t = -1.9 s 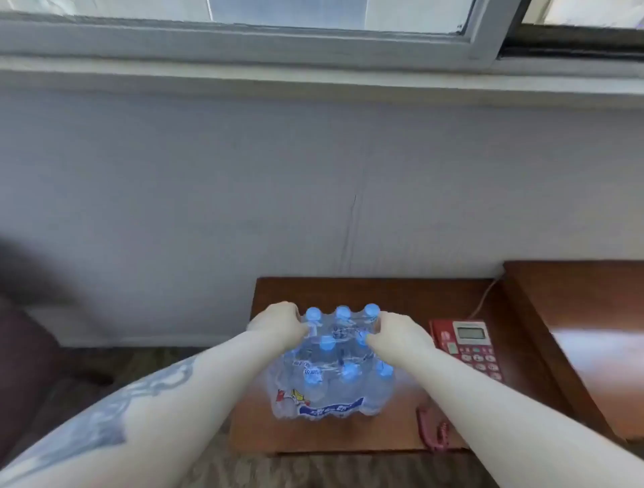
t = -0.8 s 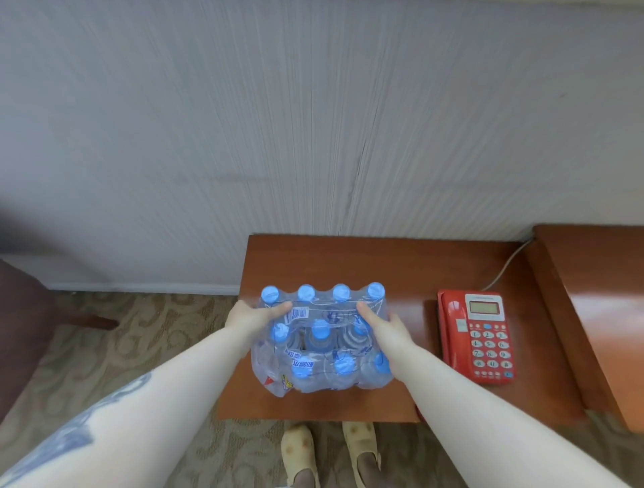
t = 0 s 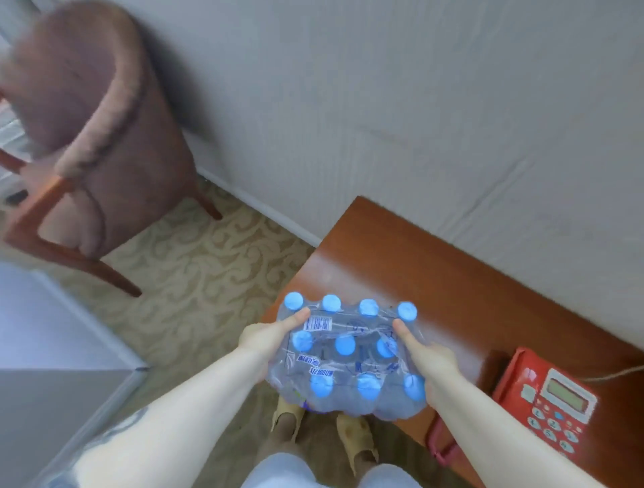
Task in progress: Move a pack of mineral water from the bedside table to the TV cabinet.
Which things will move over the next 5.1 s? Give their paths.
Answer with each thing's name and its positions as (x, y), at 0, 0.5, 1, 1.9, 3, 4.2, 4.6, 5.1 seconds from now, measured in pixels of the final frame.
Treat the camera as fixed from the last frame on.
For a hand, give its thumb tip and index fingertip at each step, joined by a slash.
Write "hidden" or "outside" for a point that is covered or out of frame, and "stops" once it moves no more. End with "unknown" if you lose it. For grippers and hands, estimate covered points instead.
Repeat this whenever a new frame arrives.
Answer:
shrink-wrapped pack of water bottles: (347, 357) outside hidden hidden hidden hidden hidden hidden
water bottle with blue cap: (344, 355) outside hidden hidden hidden hidden hidden hidden
water bottle with blue cap: (382, 357) outside hidden hidden hidden hidden hidden hidden
left hand: (314, 310)/(294, 331) outside unknown
right hand: (390, 320)/(402, 348) outside unknown

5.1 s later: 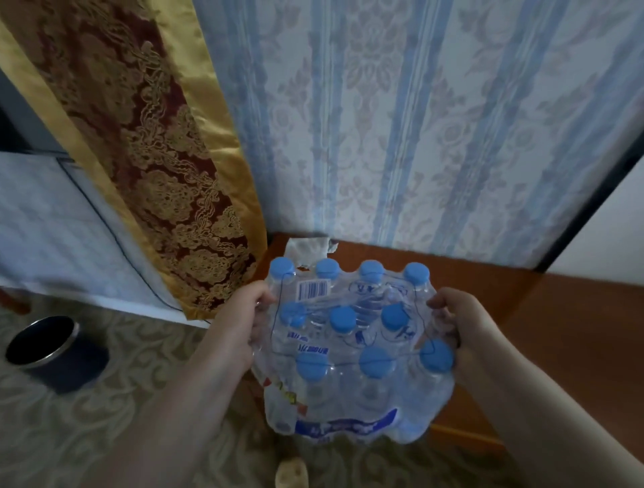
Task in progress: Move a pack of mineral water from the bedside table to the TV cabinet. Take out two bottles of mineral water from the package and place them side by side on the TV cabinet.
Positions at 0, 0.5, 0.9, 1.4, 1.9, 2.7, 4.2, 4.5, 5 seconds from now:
shrink-wrapped pack of water bottles: (352, 350) (330, 308) (335, 303) (330, 303) (333, 310) (316, 304) (330, 305) stops
water bottle with blue cap: (342, 341) (309, 265) (311, 259) (305, 256) (314, 263) (315, 269) (309, 272) stops
water bottle with blue cap: (389, 339) (341, 270) (344, 263) (338, 259) (345, 267) (349, 274) (335, 270) (333, 269) (330, 250)
left hand: (271, 297)/(259, 303) (272, 235)/(271, 236) (275, 231)/(274, 231) (269, 229)/(267, 231) (274, 233)/(276, 235) (325, 242)/(328, 241) (329, 251)/(301, 246) (326, 248)/(301, 246) (322, 244)/(303, 246)
right hand: (430, 310)/(448, 312) (370, 254)/(379, 256) (370, 247)/(380, 247) (365, 242)/(375, 241) (367, 254)/(370, 259) (338, 249)/(336, 247) (319, 252)/(346, 253) (317, 259)/(338, 254) (320, 229)/(341, 229)

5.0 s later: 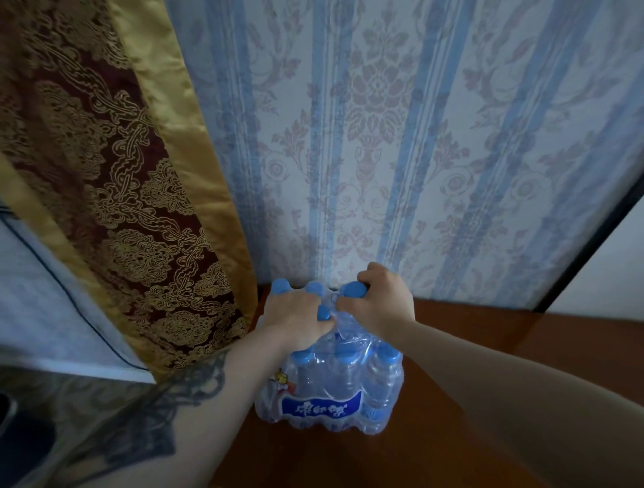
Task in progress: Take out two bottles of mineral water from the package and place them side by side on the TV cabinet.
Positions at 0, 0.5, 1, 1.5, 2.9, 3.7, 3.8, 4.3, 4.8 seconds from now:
water bottle with blue cap: (322, 347) (319, 342) (320, 314) (333, 242) (511, 278) (471, 281) (469, 277) (453, 271) (456, 269)
water bottle with blue cap: (353, 330) (365, 304) (375, 270) (393, 226) (556, 278) (522, 283) (517, 279) (478, 272) (481, 272)
left hand: (335, 314)/(313, 316) (336, 308)/(310, 312) (335, 275)/(306, 289) (367, 166)/(323, 182) (517, 242)/(487, 246) (477, 263)/(457, 255) (478, 258)/(458, 251) (464, 244)/(439, 246) (469, 255)/(450, 244)
right hand: (337, 301)/(365, 303) (353, 259)/(385, 268) (365, 221)/(390, 229) (375, 159)/(404, 168) (537, 243)/(579, 251) (507, 259)/(531, 261) (504, 255)/(527, 258) (469, 257)/(478, 250) (479, 254)/(488, 246)

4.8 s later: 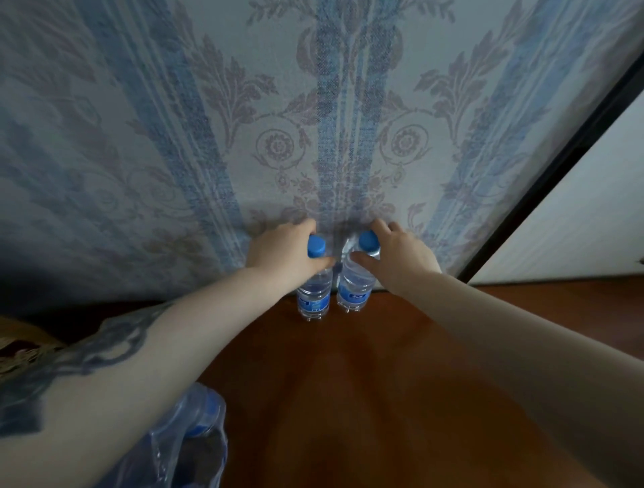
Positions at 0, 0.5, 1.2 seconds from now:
left hand: (335, 256)/(308, 241) (334, 240)/(305, 234) (331, 267)/(303, 240)
right hand: (353, 250)/(371, 229) (343, 247)/(364, 230) (347, 264)/(370, 229)

